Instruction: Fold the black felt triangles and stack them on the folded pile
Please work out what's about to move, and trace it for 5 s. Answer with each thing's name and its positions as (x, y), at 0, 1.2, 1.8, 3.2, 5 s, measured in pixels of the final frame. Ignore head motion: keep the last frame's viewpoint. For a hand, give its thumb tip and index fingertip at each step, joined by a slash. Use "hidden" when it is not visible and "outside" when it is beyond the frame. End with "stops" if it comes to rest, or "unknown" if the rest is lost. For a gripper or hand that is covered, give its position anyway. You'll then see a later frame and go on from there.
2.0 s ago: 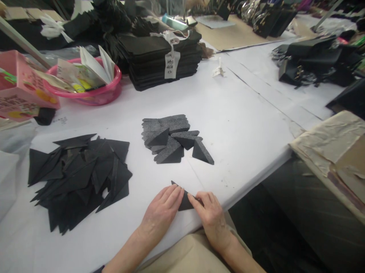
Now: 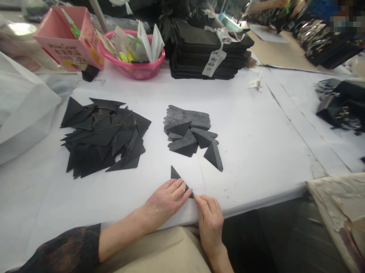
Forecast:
left hand: (184, 196)/(191, 190) (187, 198)/(193, 193) (186, 200)/(193, 194) (175, 187)/(183, 181) (143, 162)/(152, 155)
right hand: (200, 203)/(194, 196) (200, 204)/(194, 197) (201, 206)/(195, 197) (198, 209)/(195, 198) (211, 153)/(215, 150)

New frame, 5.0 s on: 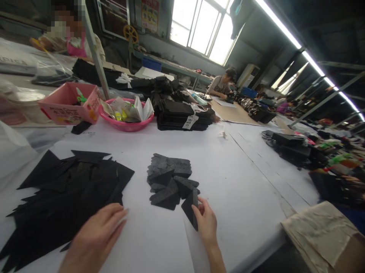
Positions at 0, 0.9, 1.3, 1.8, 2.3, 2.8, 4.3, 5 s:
black felt triangle: (191, 208) (180, 266) (166, 267) (162, 268) (161, 269) (160, 270) (160, 265) (159, 257)
left hand: (117, 227)/(130, 215) (174, 203)/(178, 203) (157, 254)/(156, 258) (158, 247)/(159, 246) (157, 250)/(161, 246) (157, 250)/(161, 245) (153, 255)/(162, 245) (157, 254)/(163, 246)
right hand: (193, 203)/(196, 198) (183, 261)/(180, 241) (176, 260)/(168, 246) (170, 262)/(166, 249) (170, 263)/(163, 252) (170, 264)/(163, 251) (173, 269)/(167, 255) (168, 260)/(163, 246)

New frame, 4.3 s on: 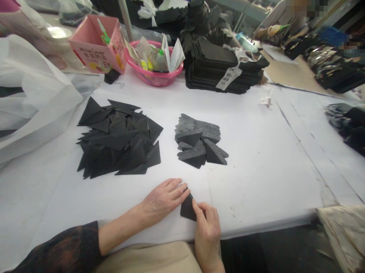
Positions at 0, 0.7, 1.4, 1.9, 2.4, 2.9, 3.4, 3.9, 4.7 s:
black felt triangle: (188, 205) (186, 200) (188, 199) (189, 199) (189, 199) (188, 196) stops
left hand: (181, 197)/(189, 192) (185, 197)/(190, 193) (187, 200)/(191, 196) (189, 205)/(195, 200) (191, 209)/(198, 205) (194, 214)/(199, 209) (195, 215)/(200, 209) (195, 217)/(201, 211) (193, 219)/(201, 213)
right hand: (197, 211)/(193, 200) (194, 204)/(190, 193) (198, 214)/(193, 202) (202, 219)/(197, 209) (205, 223)/(201, 214) (206, 224)/(201, 216) stops

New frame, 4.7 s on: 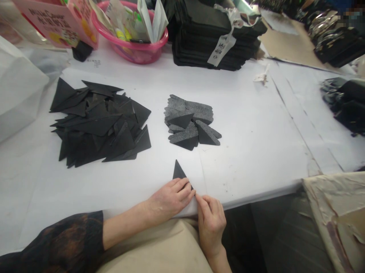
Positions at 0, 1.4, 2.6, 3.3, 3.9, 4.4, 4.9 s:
black felt triangle: (181, 176) (181, 178) (184, 184) (100, 114) stops
black felt triangle: (206, 134) (206, 134) (206, 134) (207, 133) (198, 151) (195, 170) (190, 190)
left hand: (187, 196)/(195, 191) (187, 203)/(198, 195) (180, 189)/(183, 174) (113, 124)/(105, 110) (200, 156)/(194, 146) (196, 175)/(192, 177) (189, 194)/(180, 190)
right hand: (200, 201)/(196, 195) (205, 206)/(201, 199) (189, 188)/(193, 183) (207, 138)/(212, 134) (204, 152)/(207, 155) (201, 169)/(200, 171) (218, 149)/(220, 150)

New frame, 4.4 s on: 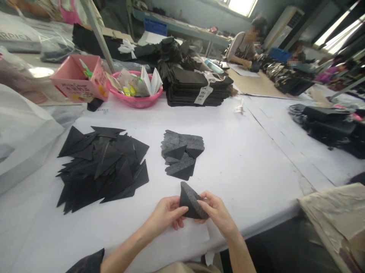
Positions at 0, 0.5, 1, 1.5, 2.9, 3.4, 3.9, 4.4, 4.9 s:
black felt triangle: (191, 202) (187, 226) (185, 227) (179, 224) stops
black felt triangle with grey edge: hidden (205, 176) (206, 166) stops
left hand: (192, 209)/(189, 210) (187, 231)/(178, 227) (184, 232)/(176, 242) (173, 239)/(164, 252) (172, 211)/(177, 206) (172, 211)/(176, 207) (172, 210)/(175, 207) (172, 213)/(177, 206) (172, 214)/(177, 207)
right hand: (196, 200)/(197, 203) (211, 178)/(214, 177) (209, 171)/(211, 168) (182, 217)/(187, 208) (182, 215)/(177, 209) (182, 216)/(177, 209) (182, 216)/(177, 209) (182, 216)/(177, 208) (184, 220)/(180, 212)

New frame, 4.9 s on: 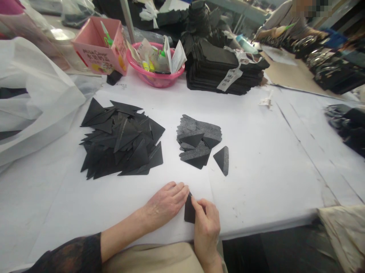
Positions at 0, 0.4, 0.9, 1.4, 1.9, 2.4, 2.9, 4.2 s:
black felt triangle: (189, 209) (188, 206) (186, 203) (187, 204) (189, 205) (190, 204) (190, 203) (188, 199)
left hand: (184, 198)/(189, 193) (181, 196)/(189, 190) (181, 194)/(189, 190) (184, 197)/(191, 192) (185, 201)/(192, 194) (187, 205)/(195, 200) (188, 207)/(194, 200) (192, 222)/(200, 214)
right hand: (196, 206)/(192, 198) (195, 203)/(190, 195) (196, 203)/(192, 198) (196, 207)/(192, 197) (200, 216)/(195, 206) (202, 220)/(199, 212) (204, 226)/(198, 213) (206, 231)/(202, 223)

